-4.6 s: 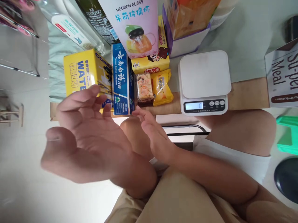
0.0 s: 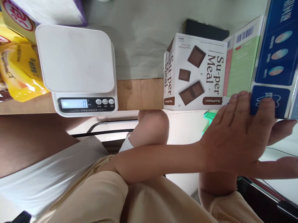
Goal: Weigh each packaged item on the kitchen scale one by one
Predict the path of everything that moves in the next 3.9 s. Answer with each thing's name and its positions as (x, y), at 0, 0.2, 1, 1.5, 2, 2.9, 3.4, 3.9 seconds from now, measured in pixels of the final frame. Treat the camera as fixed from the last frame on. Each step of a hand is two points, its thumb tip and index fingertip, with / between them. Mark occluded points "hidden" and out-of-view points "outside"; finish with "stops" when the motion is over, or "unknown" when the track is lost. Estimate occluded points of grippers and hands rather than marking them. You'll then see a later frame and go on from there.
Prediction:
clear-wrapped pastry snack: hidden hidden hidden hidden outside (35, 57) stops

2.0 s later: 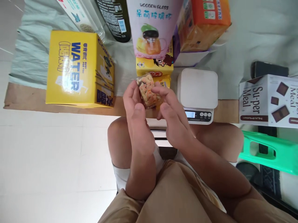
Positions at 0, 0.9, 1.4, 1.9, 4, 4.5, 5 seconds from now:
clear-wrapped pastry snack: (148, 90) (243, 103) stops
yellow soap packet: (162, 84) (162, 84) (162, 84) (162, 84) (162, 84) (162, 84) (164, 93)
right hand: (161, 101)/(151, 91) (277, 71)/(252, 65) (253, 87)/(235, 80) (244, 90)/(225, 86) unknown

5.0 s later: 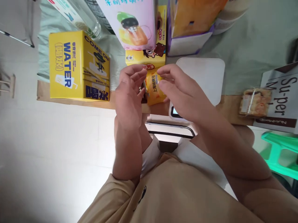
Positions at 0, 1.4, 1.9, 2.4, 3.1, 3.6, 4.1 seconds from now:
yellow soap packet: (155, 88) (167, 75) (216, 73) (210, 77) stops
right hand: (154, 79)/(152, 75) (163, 109)/(156, 106) (205, 72)/(201, 93) (244, 52)/(222, 72) (223, 68)/(214, 68) (240, 61)/(232, 60) (250, 59)/(235, 69)

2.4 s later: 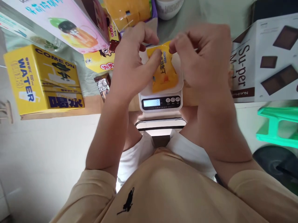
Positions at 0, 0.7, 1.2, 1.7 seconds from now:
left hand: (163, 56)/(162, 53) (163, 71)/(159, 60) (128, 66)/(130, 57) (146, 54)/(151, 65)
right hand: (174, 36)/(167, 59) (169, 55)/(166, 57) (181, 45)/(176, 45) (190, 40)/(181, 54)

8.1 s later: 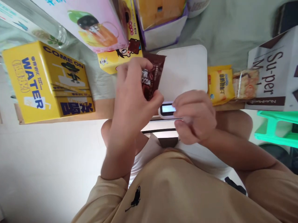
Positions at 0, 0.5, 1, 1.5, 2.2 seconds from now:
brown cocoa biscuit packet: (152, 76) (184, 72) (183, 74) (183, 74) (176, 69)
left hand: (154, 92)/(151, 70) (192, 69)/(182, 60) (175, 72)/(168, 70) (149, 63)/(156, 71) (176, 44)/(174, 62)
right hand: (175, 122)/(172, 120) (217, 69)/(209, 71) (206, 70)/(199, 70) (201, 71)/(197, 69) (182, 79)/(175, 59)

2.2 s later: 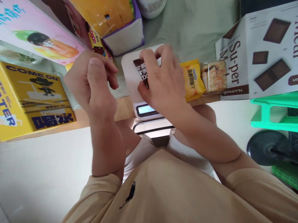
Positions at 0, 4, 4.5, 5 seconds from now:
brown cocoa biscuit packet: (143, 72) (208, 67) stops
yellow WATER box: (32, 100) (139, 30) (142, 45) (142, 55)
right hand: (149, 81)/(140, 62) (165, 96)/(169, 42) (190, 98)/(185, 78) unknown

